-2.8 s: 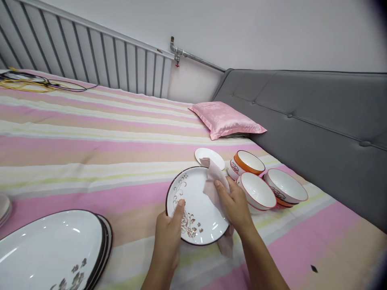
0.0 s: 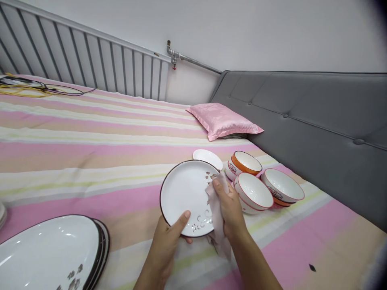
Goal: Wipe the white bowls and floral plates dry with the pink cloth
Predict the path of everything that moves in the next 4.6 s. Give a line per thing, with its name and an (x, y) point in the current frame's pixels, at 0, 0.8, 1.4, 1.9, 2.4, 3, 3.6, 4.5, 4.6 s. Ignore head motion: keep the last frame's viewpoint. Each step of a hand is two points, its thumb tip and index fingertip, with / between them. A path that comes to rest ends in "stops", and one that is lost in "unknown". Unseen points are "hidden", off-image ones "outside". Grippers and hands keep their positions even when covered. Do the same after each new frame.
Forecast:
round floral plate with dark rim: (192, 198) (191, 197) (200, 207) (176, 189) (172, 190) (198, 202) (198, 202) (183, 194) (181, 193)
pink cloth: (218, 209) (217, 211) (224, 203) (203, 212) (208, 197) (213, 181) (205, 176) (196, 208) (196, 207)
left hand: (193, 209)/(191, 209) (189, 203)/(186, 198) (197, 216)/(194, 212) (182, 202)/(170, 190) (179, 199)/(168, 190) (197, 207)/(192, 199) (197, 207)/(189, 193) (179, 202)/(177, 193) (177, 202)/(175, 193)
right hand: (215, 180)/(210, 177) (214, 180)/(207, 179) (217, 182)/(211, 180) (195, 192)/(189, 187) unknown

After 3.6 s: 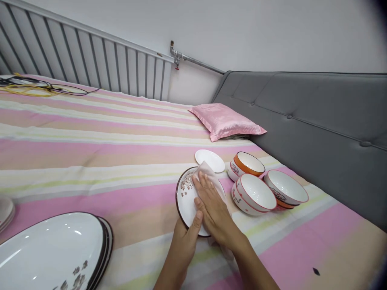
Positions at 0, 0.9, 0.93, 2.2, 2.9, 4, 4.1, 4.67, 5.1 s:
round floral plate with dark rim: (201, 201) (186, 193) (184, 192) (204, 203) (204, 204) (205, 203) (199, 200) (173, 190) (184, 196)
pink cloth: (209, 176) (200, 207) (200, 207) (210, 184) (204, 185) (204, 184) (205, 184) (188, 203) (191, 210)
left hand: (200, 207)/(191, 193) (182, 202)/(180, 193) (181, 201)/(178, 192) (198, 208)/(195, 198) (202, 210)/(196, 198) (200, 209)/(196, 198) (195, 207)/(191, 196) (168, 198)/(167, 189) unknown
right hand: (196, 199)/(194, 177) (205, 213)/(186, 206) (205, 213)/(187, 206) (216, 187)/(210, 173) (208, 192)/(203, 174) (205, 194)/(202, 174) (205, 194)/(204, 174) (196, 217)/(181, 200) (187, 229)/(169, 208)

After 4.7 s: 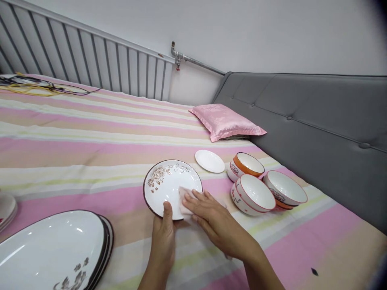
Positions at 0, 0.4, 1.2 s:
round floral plate with dark rim: (173, 189) (184, 195) (209, 210)
pink cloth: (187, 202) (190, 209) (203, 230)
right hand: (195, 216)/(180, 199) (186, 228)/(169, 207) (205, 197)/(190, 191)

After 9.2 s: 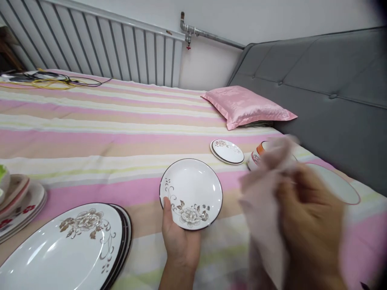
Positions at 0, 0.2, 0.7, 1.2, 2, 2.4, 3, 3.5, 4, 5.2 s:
pink cloth: hidden (215, 197) (202, 183) (183, 187) (190, 189) (218, 191) (229, 204) (217, 208) (206, 203) (222, 197)
round floral plate with dark rim: (191, 194) (199, 200) (199, 201) (203, 200) (172, 193) (197, 199) (223, 225) (191, 199) (183, 187) (193, 184)
left hand: (169, 197)/(177, 185) (181, 198)/(189, 186) (181, 199)/(191, 184) (175, 202)/(185, 184) (144, 205)/(154, 184) (164, 202)/(179, 182) (199, 198)/(214, 193) (162, 201)/(171, 186) (154, 208)/(175, 182) (205, 200)/(188, 185)

